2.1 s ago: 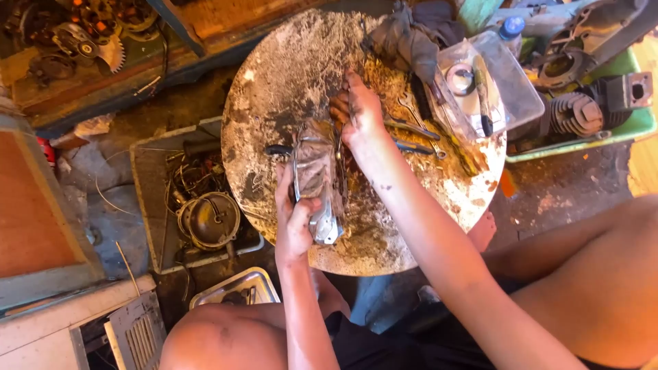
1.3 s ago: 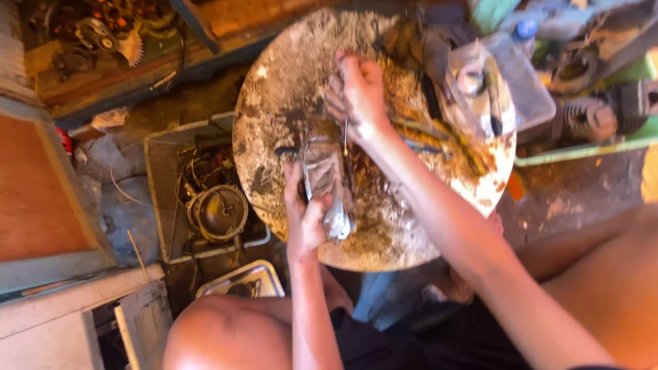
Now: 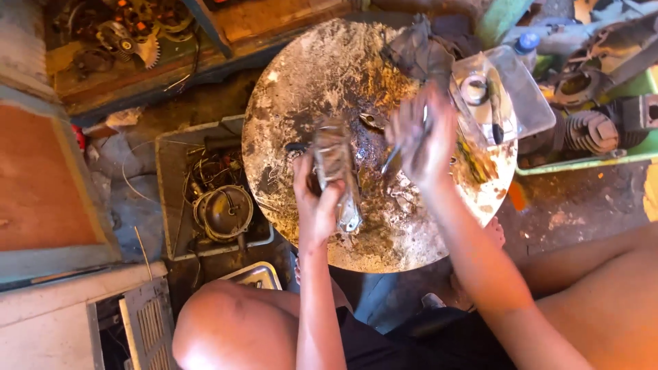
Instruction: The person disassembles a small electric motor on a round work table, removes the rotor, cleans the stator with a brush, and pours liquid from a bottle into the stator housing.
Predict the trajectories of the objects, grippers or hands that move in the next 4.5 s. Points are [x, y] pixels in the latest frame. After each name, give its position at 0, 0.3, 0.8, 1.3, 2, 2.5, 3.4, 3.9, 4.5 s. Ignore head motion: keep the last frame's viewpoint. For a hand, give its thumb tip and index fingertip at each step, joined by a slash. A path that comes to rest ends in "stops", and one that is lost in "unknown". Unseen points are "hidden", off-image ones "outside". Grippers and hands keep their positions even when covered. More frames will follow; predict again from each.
finned metal flywheel fan: [335, 177] [354, 179] [345, 174] [331, 176] [326, 177] [332, 185] [331, 184] [340, 176] [340, 174]
small combination wrench: [394, 154] [382, 142] [361, 142] [357, 131] hidden hidden [386, 157] [374, 151] [369, 153]
left hand: [340, 184]/[318, 144] [359, 193]/[338, 144] [356, 201]/[335, 151] [326, 190]/[302, 153] [323, 198]/[302, 159] [307, 139]/[301, 150] [310, 164]/[312, 159] [332, 140]/[318, 147] [337, 134]/[318, 144]
right hand: [427, 99]/[406, 106] [401, 80]/[398, 95] [366, 80]/[366, 92] [376, 73]/[363, 80] [398, 86]/[400, 103] [429, 143]/[438, 139] [392, 164]/[376, 172] [379, 154]/[361, 148] [378, 161]/[361, 148]

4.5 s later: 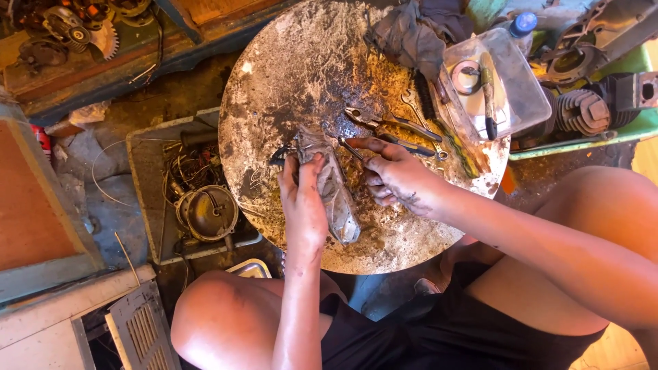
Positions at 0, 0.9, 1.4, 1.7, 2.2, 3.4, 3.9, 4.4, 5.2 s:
finned metal flywheel fan: [328, 186] [339, 184] [333, 181] [334, 182] [331, 183] [317, 188] [316, 189] [311, 188] [332, 190]
small combination wrench: [359, 155] [362, 161] [348, 158] [374, 142] [353, 165] [342, 179] [337, 175] [336, 171] [358, 163]
left hand: [322, 148]/[302, 150] [330, 155]/[290, 156] [345, 152]/[293, 146] [336, 173]/[302, 157] [334, 169]/[291, 155] [312, 193]/[280, 172] [303, 182]/[270, 164] [293, 189]/[271, 170] [338, 182]/[302, 160]
right hand: [368, 165]/[350, 148] [376, 179]/[363, 172] [368, 169]/[358, 160] [387, 164]/[377, 143] [371, 190]/[362, 176] [356, 207]/[341, 181] [366, 203]/[341, 168] [367, 203]/[348, 175] [380, 193]/[376, 198]

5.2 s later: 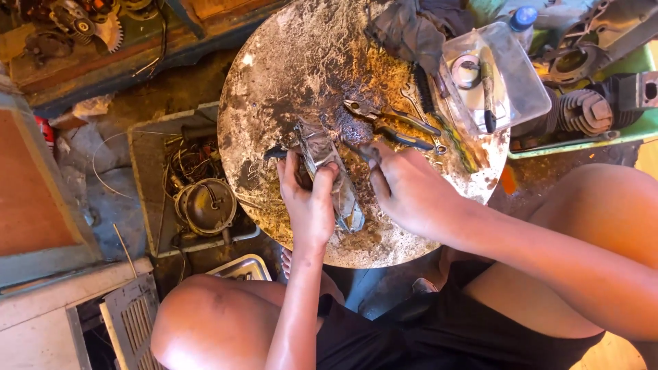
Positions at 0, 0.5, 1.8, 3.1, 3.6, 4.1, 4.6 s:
finned metal flywheel fan: [328, 177] [330, 170] [331, 168] [332, 167] [321, 165] [309, 169] [309, 167]
small combination wrench: [355, 150] [352, 147] [364, 156] [352, 157] [349, 163] [338, 165] [332, 154]
left hand: [334, 168]/[299, 148] [334, 161]/[293, 144] [336, 157]/[290, 142] [331, 155]/[305, 133] [313, 150]/[313, 137] [289, 149]/[274, 141] [291, 153]/[274, 143]
right hand: [376, 181]/[373, 186] [370, 164]/[368, 175] [366, 174]/[355, 145] [369, 156]/[341, 149] [356, 174]/[331, 152] [348, 199]/[331, 157] [353, 203]/[337, 168]

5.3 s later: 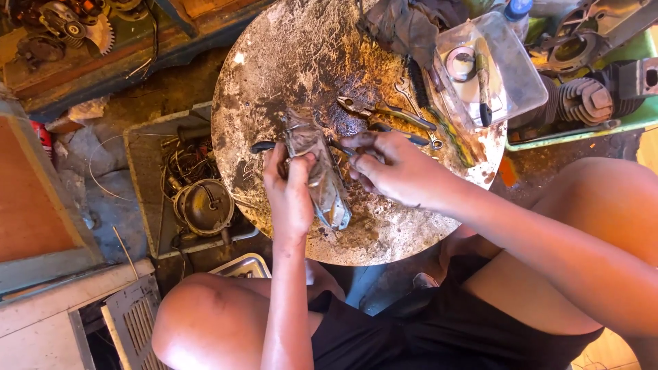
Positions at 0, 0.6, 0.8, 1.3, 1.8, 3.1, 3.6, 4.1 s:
left hand: [307, 152]/[307, 140] [319, 160]/[306, 142] [315, 152]/[310, 137] [309, 147]/[294, 132] [318, 161]/[303, 144] [312, 152]/[311, 143] [322, 148]/[315, 130] [317, 148]/[308, 132]
right hand: [367, 166]/[353, 155] [342, 146]/[348, 163] [346, 146]/[352, 170] [336, 153]/[335, 168] [351, 168]/[346, 179] [361, 165]/[350, 165] [340, 147]/[334, 155] [336, 124]/[333, 142]

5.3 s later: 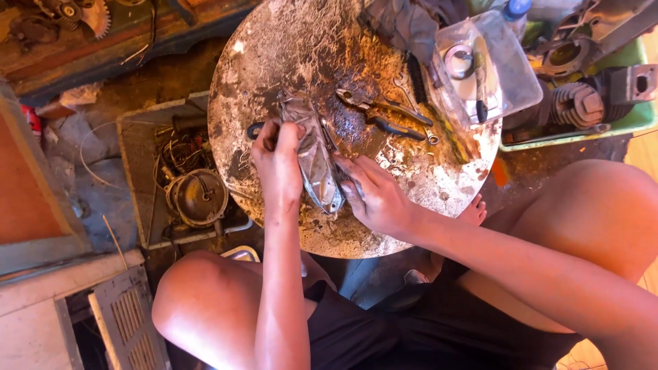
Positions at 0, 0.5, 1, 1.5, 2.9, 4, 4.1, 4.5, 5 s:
finned metal flywheel fan: [311, 157] [311, 153] [306, 155] [306, 156] [319, 156] [308, 160] [306, 159] stops
small combination wrench: [331, 146] [335, 151] hidden hidden hidden [401, 165] stops
black-handled paintbrush: [480, 80] [480, 80] [480, 80] [480, 80] [480, 80] [486, 74] [488, 79] [481, 80] [406, 96]
left hand: [297, 133]/[299, 132] [303, 124]/[304, 126] [300, 145]/[265, 130] [303, 136]/[293, 117] [319, 122]/[313, 115] [287, 149]/[285, 136] [287, 146]/[281, 132] [280, 146]/[267, 129] [276, 145]/[260, 130]
right hand: [344, 180]/[331, 163] [349, 181]/[339, 163] [347, 133]/[340, 151] [322, 135]/[320, 142] [354, 160]/[337, 146] [476, 111]/[488, 104] [478, 114]/[487, 105] [479, 93]/[486, 91] [436, 88]/[423, 84]

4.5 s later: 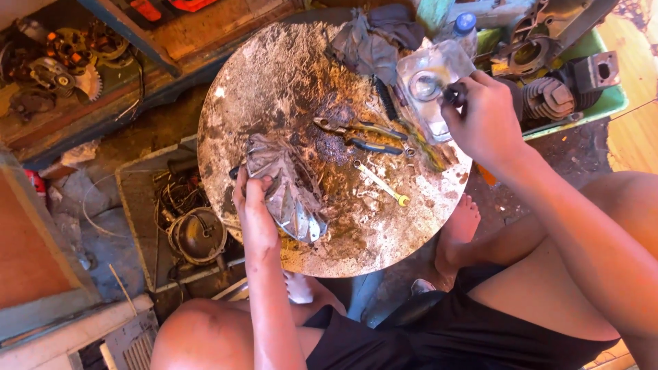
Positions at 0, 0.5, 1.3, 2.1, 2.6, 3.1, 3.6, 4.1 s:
black-handled paintbrush: [445, 94] [368, 122] [433, 60] [361, 167] [463, 81] [377, 132] [369, 143] [445, 73]
left hand: [265, 178]/[254, 163] [261, 178]/[248, 165] [262, 186]/[253, 170] [251, 189]/[259, 174] [253, 188]/[270, 183] [256, 187]/[248, 171] [265, 197]/[252, 173] [256, 183]/[254, 166]
right hand: [447, 105]/[452, 103] [392, 112]/[381, 110] [453, 37]/[445, 44] [371, 159]/[363, 155] [465, 68]/[466, 77] [394, 119]/[383, 119] [373, 134]/[363, 137] [446, 79]/[440, 81]

